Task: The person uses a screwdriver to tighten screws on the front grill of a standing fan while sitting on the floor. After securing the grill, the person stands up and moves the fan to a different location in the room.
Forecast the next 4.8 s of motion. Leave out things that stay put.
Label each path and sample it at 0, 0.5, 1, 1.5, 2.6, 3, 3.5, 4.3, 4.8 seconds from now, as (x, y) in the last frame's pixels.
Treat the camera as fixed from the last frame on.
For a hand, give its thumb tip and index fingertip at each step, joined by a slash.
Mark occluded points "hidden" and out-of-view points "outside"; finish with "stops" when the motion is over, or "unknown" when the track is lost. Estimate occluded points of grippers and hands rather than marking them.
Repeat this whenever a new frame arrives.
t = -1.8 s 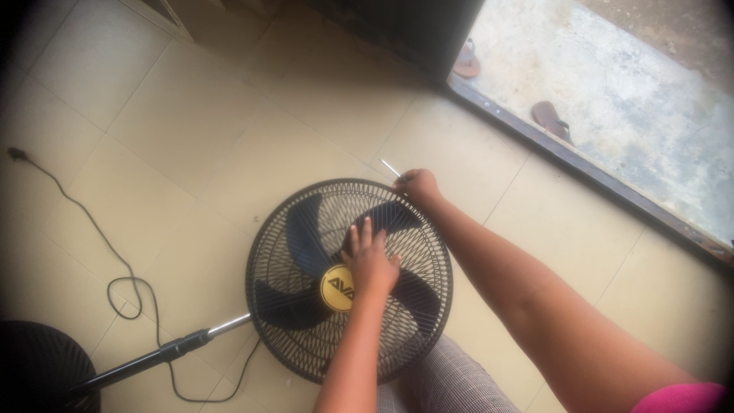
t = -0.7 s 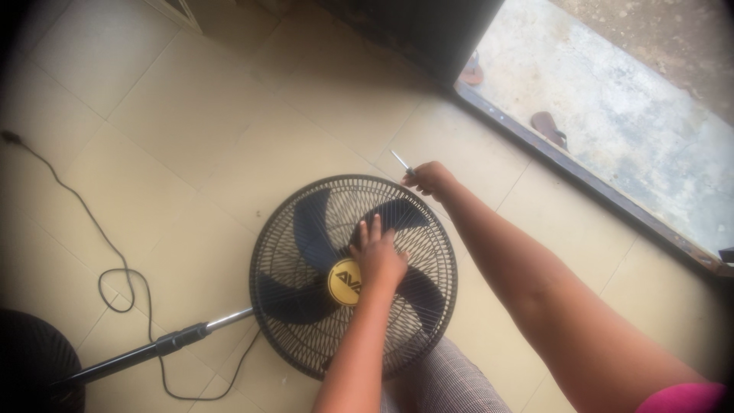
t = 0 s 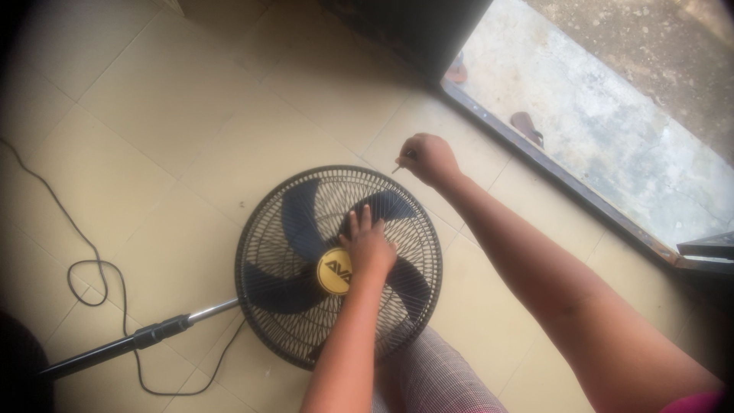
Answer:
black-handled screwdriver: (405, 162) (401, 168) (400, 168) (399, 169) (398, 169) (397, 169) (396, 171) stops
right hand: (400, 160)/(406, 160) (398, 164)/(404, 163) (396, 165)/(404, 165) (396, 164)/(403, 165) (394, 164)/(401, 164) (393, 164)/(401, 164) (394, 167)/(401, 162) (389, 173)/(409, 173) (400, 169)/(399, 172)

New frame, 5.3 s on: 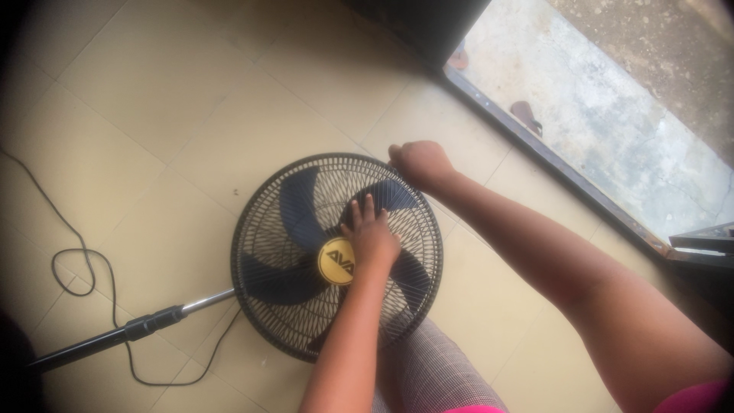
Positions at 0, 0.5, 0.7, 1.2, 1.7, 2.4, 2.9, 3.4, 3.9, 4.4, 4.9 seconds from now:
black-handled screwdriver: (395, 164) (395, 162) (394, 162) (394, 164) (396, 163) (394, 163) (398, 161) (401, 154) (398, 150) (395, 157) (394, 157)
left hand: (396, 235)/(384, 212) (396, 236)/(384, 211) (396, 236)/(383, 211) (397, 235)/(383, 212) (397, 235)/(384, 211) (397, 235)/(384, 211) (397, 233)/(384, 213) (396, 194)/(391, 156) (398, 192)/(388, 152) (395, 192)/(386, 150) (394, 191)/(384, 155)
right hand: (394, 163)/(401, 163) (385, 157)/(395, 148) (388, 158)/(402, 158) (390, 161)/(405, 159) (391, 163)/(406, 157) (386, 162)/(407, 162) (395, 155)/(406, 151) (400, 156)/(403, 151) (387, 153)/(397, 143) (395, 151)/(406, 156) (388, 159)/(415, 158)

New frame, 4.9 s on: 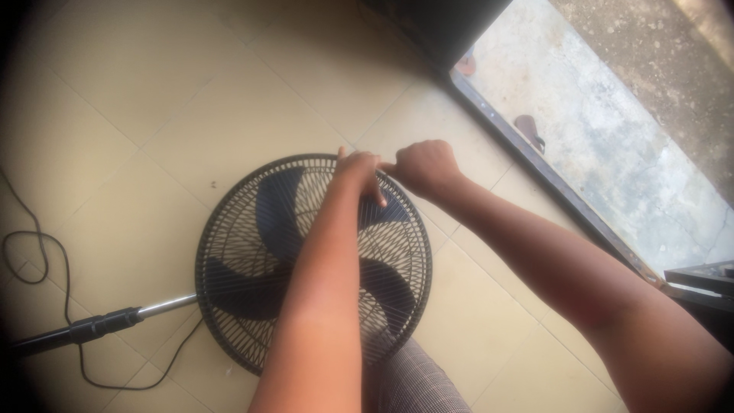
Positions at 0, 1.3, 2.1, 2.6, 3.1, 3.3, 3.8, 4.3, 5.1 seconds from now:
black-handled screwdriver: (389, 171) (392, 169) (393, 170) (387, 172) (388, 171) (388, 171) (386, 171) (394, 174) (423, 193)
left hand: (385, 206)/(378, 166) (386, 207)/(379, 158) (387, 206)/(379, 158) (386, 206)/(379, 166) (388, 207)/(379, 164) (386, 206)/(379, 162) (386, 208)/(382, 163) (387, 205)/(381, 159) (384, 202)/(361, 153)
right hand: (382, 172)/(412, 174) (390, 162)/(402, 159) (391, 164)/(404, 161) (380, 174)/(405, 170) (383, 172)/(399, 167) (383, 175)/(401, 169) (383, 171)/(398, 164) (392, 163)/(414, 178) (435, 191)/(425, 198)

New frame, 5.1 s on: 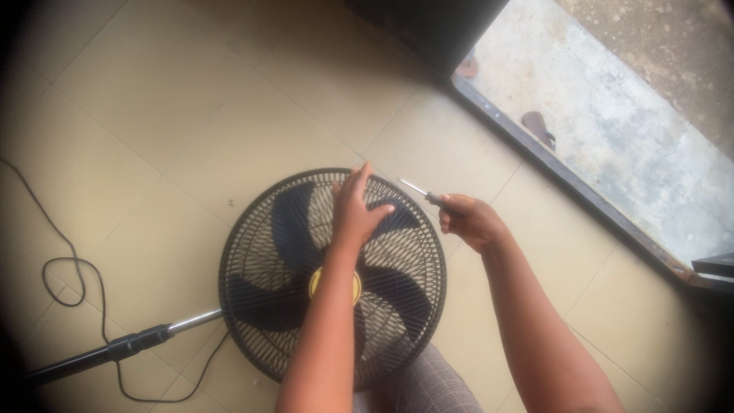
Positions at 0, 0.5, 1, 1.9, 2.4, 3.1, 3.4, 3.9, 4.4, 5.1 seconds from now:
black-handled screwdriver: (430, 197) (288, 243) (241, 235) (258, 240) (274, 256) (274, 282) (281, 343) outside outside (535, 372)
small metal screw: (231, 203) (231, 203) (231, 203) (236, 208) (233, 219) hidden hidden hidden outside (540, 411)
left hand: (392, 209)/(366, 163) (223, 251)/(218, 242) (237, 223)/(226, 214) (235, 207)/(231, 207) (235, 220)/(224, 214) (185, 273)/(184, 270) (142, 368)/(157, 351) outside outside (521, 400)/(522, 368)
right hand: (441, 195)/(432, 202) (291, 252)/(289, 250) (243, 241)/(241, 241) (257, 251)/(257, 248) (272, 267)/(272, 264) (275, 293)/(273, 290) (283, 351)/(277, 345) outside outside (531, 397)/(530, 387)

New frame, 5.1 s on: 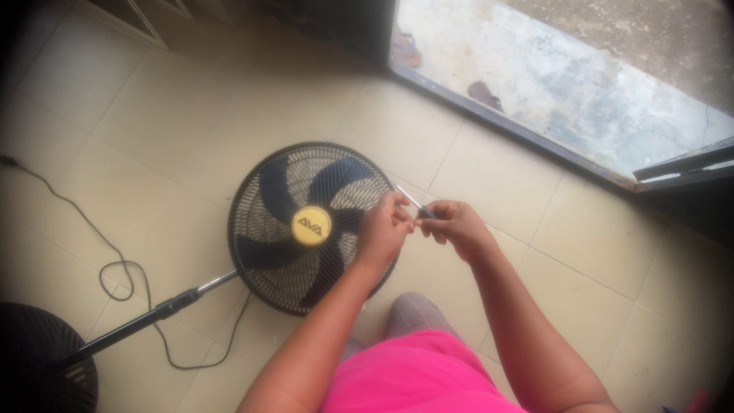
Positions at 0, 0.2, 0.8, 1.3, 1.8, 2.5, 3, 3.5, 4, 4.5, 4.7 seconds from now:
black-handled screwdriver: (420, 209) (424, 193) (412, 203) (410, 204) (406, 204) (408, 206) (422, 199) (412, 202) stops
small metal screw: (416, 223) (418, 207) hidden hidden hidden hidden hidden hidden hidden hidden hidden
left hand: (408, 223)/(406, 203) (407, 218)/(399, 201) (407, 249)/(395, 233) (408, 251)/(398, 239) (404, 256)/(394, 244) (401, 256)/(392, 244) (404, 252)/(396, 240) stops
right hand: (419, 224)/(420, 221) (423, 210)/(424, 209) (408, 212)/(410, 212) (406, 211)/(407, 212) (403, 212)/(405, 210) (404, 211)/(404, 213) (425, 207)/(423, 198) (410, 203)/(412, 199) (409, 204)/(411, 200) (407, 204)/(410, 201) (407, 202)/(410, 194)

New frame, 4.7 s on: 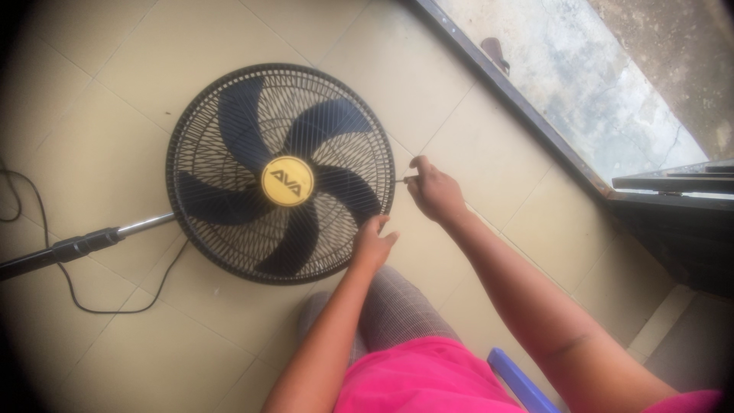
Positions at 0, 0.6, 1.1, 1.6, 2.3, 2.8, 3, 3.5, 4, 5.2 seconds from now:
left hand: (397, 233)/(385, 217) (401, 217)/(402, 219) (387, 210)/(392, 212) (387, 210)/(389, 210) (383, 213)/(387, 212) (388, 213)/(390, 218) (388, 211)/(391, 216) (386, 195)/(380, 197) stops
right hand: (412, 178)/(416, 169) (408, 174)/(426, 176) (403, 171)/(410, 168) (395, 178)/(409, 172) (401, 176)/(414, 172) (403, 170)/(412, 169) (396, 177)/(407, 172) (404, 183)/(417, 173) (403, 190)/(413, 179) (408, 190)/(405, 180)

